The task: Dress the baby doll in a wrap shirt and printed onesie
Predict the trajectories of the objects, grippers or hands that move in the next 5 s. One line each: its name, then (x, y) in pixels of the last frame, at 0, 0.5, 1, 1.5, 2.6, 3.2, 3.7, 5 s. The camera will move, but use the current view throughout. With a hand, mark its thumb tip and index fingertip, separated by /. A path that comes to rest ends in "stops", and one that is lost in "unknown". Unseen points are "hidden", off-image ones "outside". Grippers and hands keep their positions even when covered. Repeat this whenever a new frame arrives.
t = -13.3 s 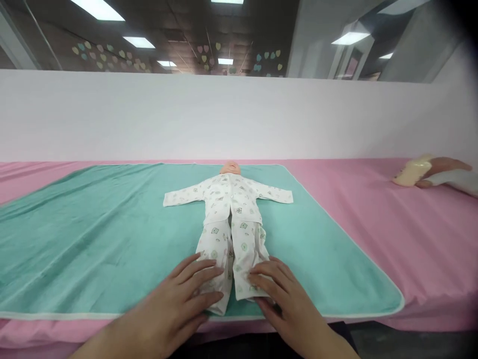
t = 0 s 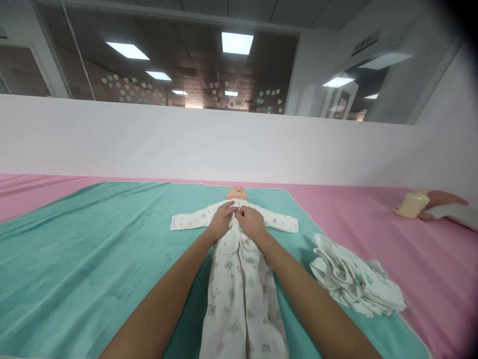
left hand: (231, 213)/(239, 210) (231, 212)/(240, 210) (233, 227)/(242, 222) (231, 227)/(242, 223) (233, 227)/(242, 223) (231, 229)/(242, 225) (231, 229)/(239, 224) (231, 233)/(241, 225)
right hand: (238, 212)/(241, 219) (245, 209)/(247, 219) (236, 227)/(245, 234) (240, 227)/(245, 236) (242, 223)/(245, 230) stops

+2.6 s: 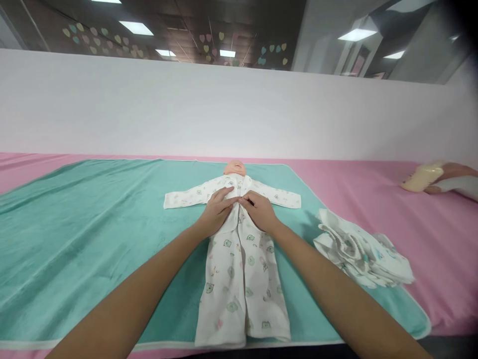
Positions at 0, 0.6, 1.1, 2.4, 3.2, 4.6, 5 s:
left hand: (231, 204)/(241, 199) (229, 206)/(241, 202) (229, 206)/(238, 200) (229, 210)/(240, 202) (230, 210)/(238, 203) (238, 209)/(237, 207) (226, 205)/(227, 207)
right hand: (241, 199)/(244, 207) (240, 200)/(244, 208) (243, 197)/(244, 204) (240, 199)/(244, 207) (242, 199)/(242, 205) (249, 191)/(251, 198) (265, 185)/(268, 193)

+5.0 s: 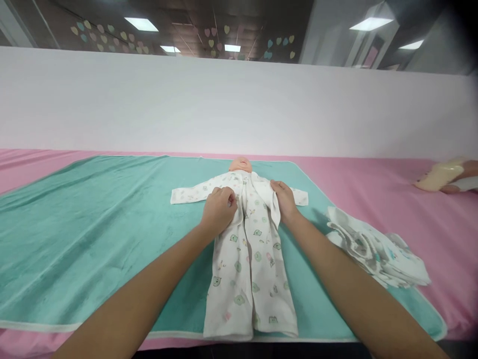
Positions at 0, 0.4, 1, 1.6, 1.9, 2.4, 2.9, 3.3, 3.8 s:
white printed wrap shirt: (243, 191) (247, 194) (248, 192) (241, 189) (236, 190) (227, 200) (226, 198) (229, 199) (255, 198)
left hand: (232, 201)/(233, 203) (201, 188)/(201, 187) (217, 194)/(220, 184) (207, 188)/(210, 181) (205, 187)/(206, 185) (195, 197)/(201, 190) (203, 196)/(203, 184) (205, 194)/(203, 186) (209, 189)/(211, 179)
right hand: (272, 181)/(274, 190) (303, 186)/(305, 192) (257, 186)/(257, 177) (216, 190)/(213, 186) (212, 193)/(210, 190) (223, 184)/(220, 177) (210, 193)/(211, 187) (229, 177)/(228, 175) (282, 190)/(282, 190)

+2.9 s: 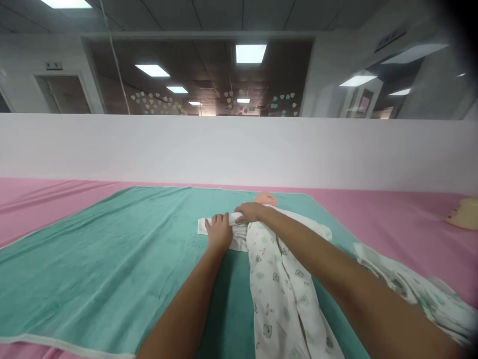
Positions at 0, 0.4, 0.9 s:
white printed wrap shirt: (250, 228) (252, 230) (278, 230)
right hand: (236, 224)/(235, 217) (254, 209)/(252, 206) (303, 223)/(303, 222)

